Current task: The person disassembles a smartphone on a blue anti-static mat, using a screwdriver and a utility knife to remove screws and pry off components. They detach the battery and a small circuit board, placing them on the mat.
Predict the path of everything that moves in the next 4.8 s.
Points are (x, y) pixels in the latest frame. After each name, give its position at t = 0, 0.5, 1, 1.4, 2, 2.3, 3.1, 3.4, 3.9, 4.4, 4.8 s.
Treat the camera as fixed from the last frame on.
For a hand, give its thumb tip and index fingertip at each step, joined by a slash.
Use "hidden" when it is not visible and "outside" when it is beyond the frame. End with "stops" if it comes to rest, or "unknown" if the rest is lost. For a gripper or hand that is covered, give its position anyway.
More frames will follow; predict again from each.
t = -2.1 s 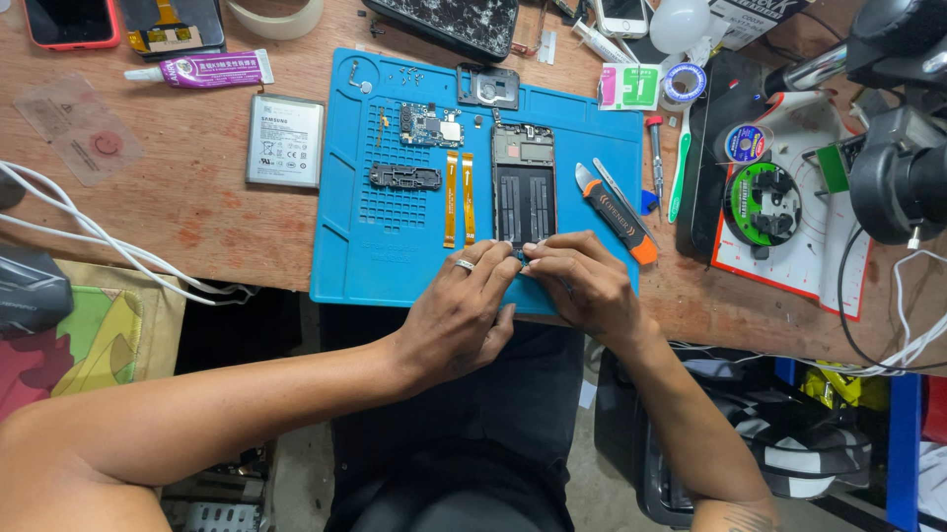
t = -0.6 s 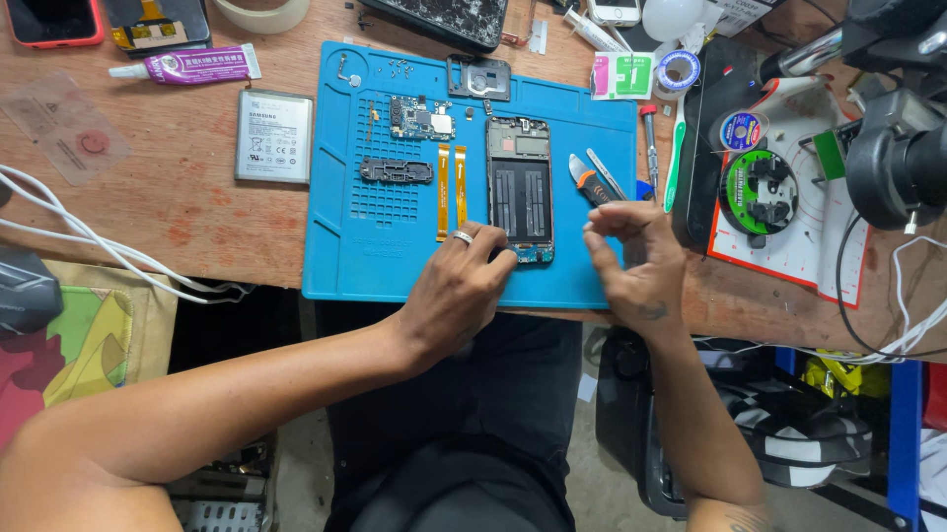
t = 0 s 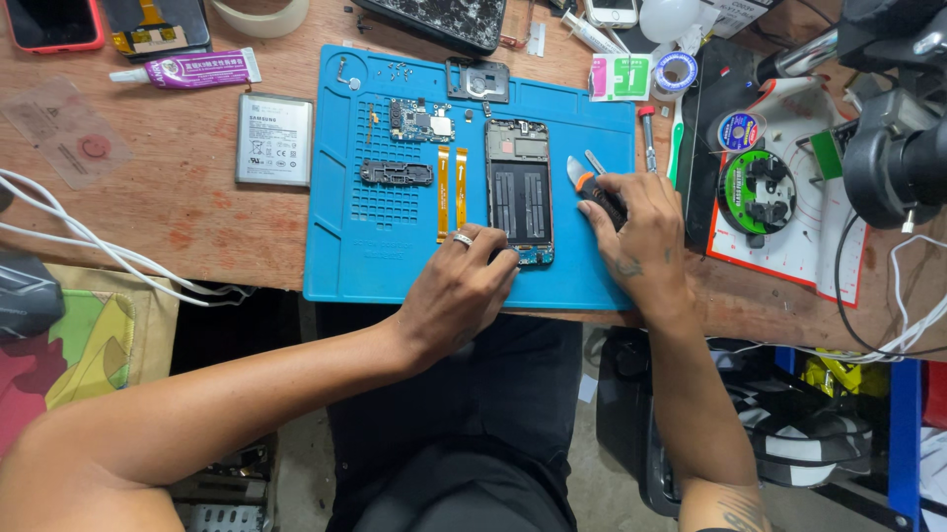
black and orange pry knife: (604, 199) (627, 238) (665, 266) (627, 292) (618, 296) (615, 296) (599, 318) (597, 320) (614, 315) (613, 317) (604, 315)
right hand: (583, 206)/(601, 179) (648, 211)/(657, 198) (644, 252)/(618, 236) (576, 286)/(580, 251) (583, 292)/(573, 271) (584, 305)/(571, 271) (572, 303)/(572, 284) (570, 311)/(572, 290) (584, 298)/(589, 282) (577, 308)/(579, 285) (573, 308)/(573, 286)

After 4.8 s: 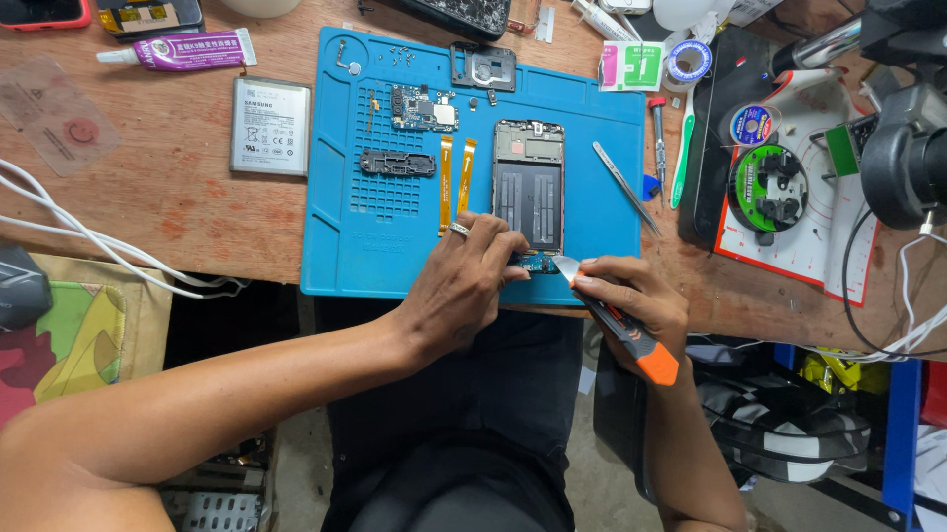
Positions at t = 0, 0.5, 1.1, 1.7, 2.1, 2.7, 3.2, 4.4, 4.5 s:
black and orange pry knife: (616, 319) (641, 286) (614, 224) (603, 211) stops
thin red antenna cable: hidden hidden hidden (557, 219) (557, 220) (578, 220) (609, 145) (329, 137) (330, 134)
left hand: (520, 270)/(518, 245) (522, 271)/(519, 246) (517, 276)/(509, 252) (519, 278)/(512, 251) (520, 278)/(512, 252) (520, 279)/(518, 253) (520, 278)/(514, 256) (529, 308)/(539, 282) (529, 309)/(540, 283)
right hand: (576, 302)/(578, 280) (613, 255)/(617, 236) (606, 227)/(600, 204) (545, 277)/(549, 257) (553, 264)/(557, 244) (595, 228)/(617, 212) (651, 176)/(687, 181) (318, 190)/(321, 182) (312, 195)/(321, 187)

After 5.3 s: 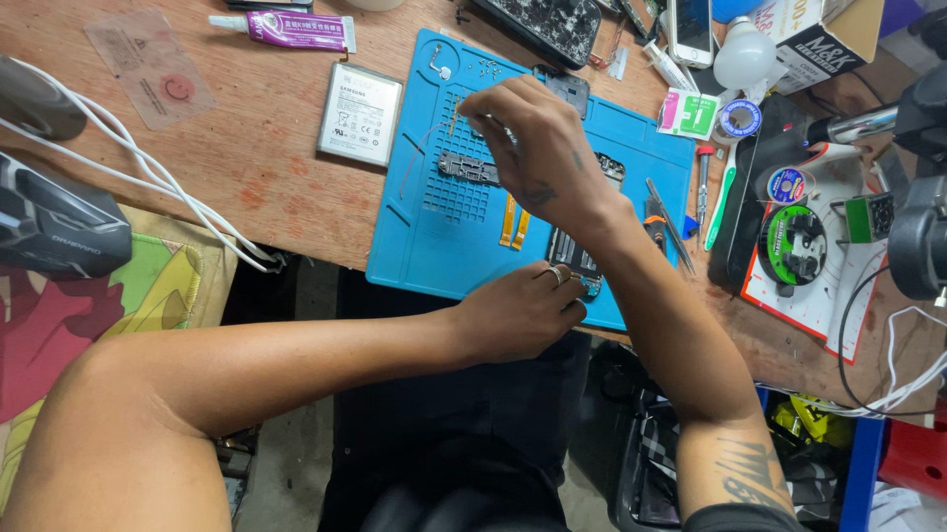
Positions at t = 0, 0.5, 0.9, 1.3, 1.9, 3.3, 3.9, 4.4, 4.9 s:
opened smartphone frame: (583, 231) (583, 231) (583, 231) (583, 231) (583, 231) (598, 217) stops
left hand: (564, 324)/(568, 307) (559, 321)/(553, 314) (549, 326)/(558, 309) (553, 293)/(575, 264) (561, 297)/(575, 273) (574, 293)/(572, 271) (574, 288)/(568, 269) (556, 293)/(578, 262) (553, 292)/(569, 273)
right hand: (473, 118)/(469, 109) (622, 193)/(631, 180) (581, 300)/(606, 271) (573, 292)/(598, 265) (575, 291)/(596, 271) (619, 292)/(646, 257) (583, 305)/(612, 267) (575, 291)/(598, 261) (574, 287)/(593, 264)

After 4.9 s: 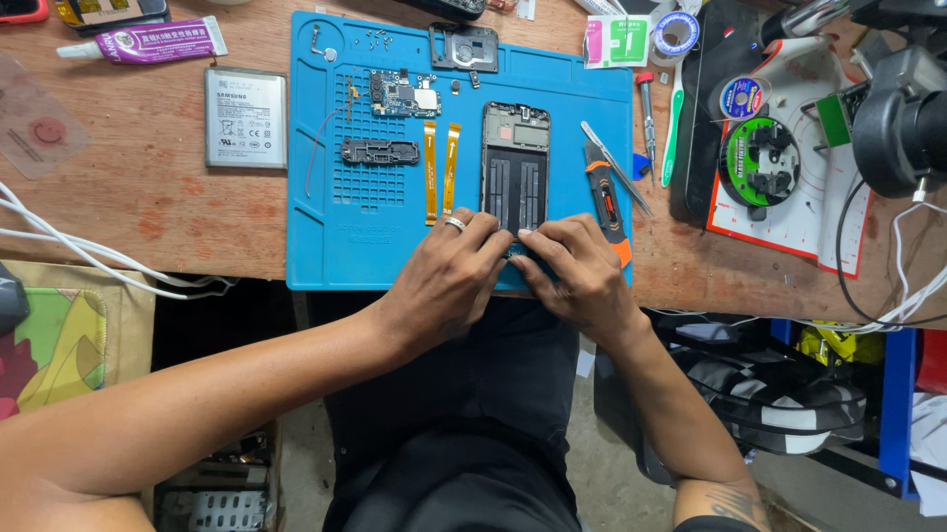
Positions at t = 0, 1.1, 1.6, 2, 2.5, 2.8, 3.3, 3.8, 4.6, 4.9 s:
metal tweezers: (616, 167) (616, 167) (608, 155) (664, 177) (616, 241) (613, 244) (613, 279) (616, 270) (593, 252) (593, 253)
right hand: (514, 259)/(526, 231) (526, 256)/(549, 228) (621, 183)/(626, 165) (640, 201)/(662, 193) (582, 251)/(613, 237) (579, 252)/(607, 238) (597, 281)/(614, 280) (604, 274)/(616, 261) (616, 257)/(612, 250) (608, 261)/(601, 249)

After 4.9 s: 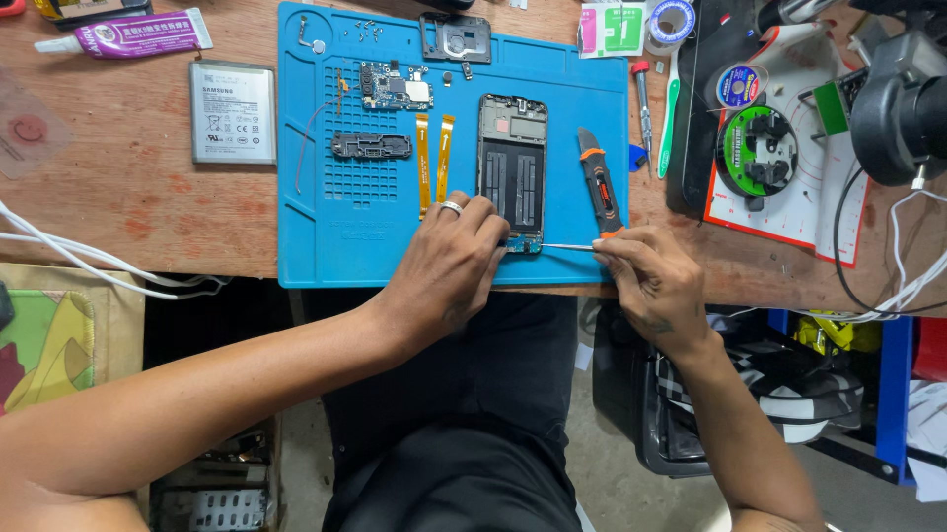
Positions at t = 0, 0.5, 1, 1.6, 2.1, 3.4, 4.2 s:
metal tweezers: (589, 247) (585, 246) (582, 250) (582, 245) (586, 219) (528, 176) (395, 198)
small blue circuit board: (524, 245) (524, 245) (524, 245) (527, 242) (527, 212) (509, 174) (373, 185)
left hand: (496, 255)/(498, 240) (498, 256)/(499, 241) (499, 256)/(498, 240) (500, 249)/(498, 242) (509, 220)/(507, 209) (504, 315)/(507, 299) (492, 331)/(504, 327)
right hand: (604, 254)/(597, 243) (618, 265)/(593, 247) (603, 257)/(592, 242) (599, 252)/(592, 239) (586, 234)/(593, 215) (535, 173)/(547, 165) (404, 196)/(393, 187)

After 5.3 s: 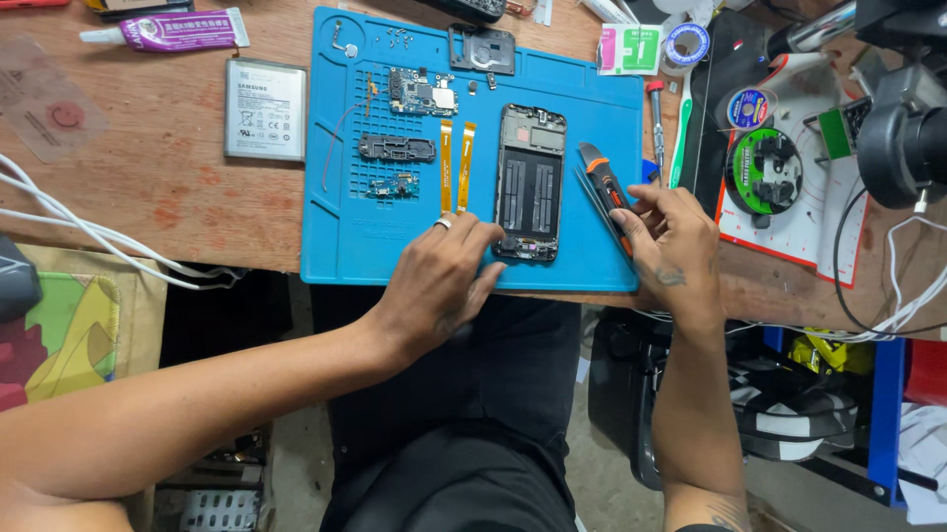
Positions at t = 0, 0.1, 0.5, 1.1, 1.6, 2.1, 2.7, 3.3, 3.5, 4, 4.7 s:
metal tweezers: (601, 211) (601, 211) (601, 211) (587, 197) (622, 267) (611, 263) (552, 247) (507, 203) (501, 204) (599, 259) (584, 277)
right hand: (620, 214)/(633, 192) (629, 210)/(637, 190) (650, 194)/(658, 177) (588, 215)/(601, 206) (625, 232)/(619, 219) (569, 264)/(570, 254) (514, 250)/(516, 238) (497, 234)/(501, 223) (495, 237)/(494, 225) (561, 261)/(587, 249) (549, 269)/(572, 264)

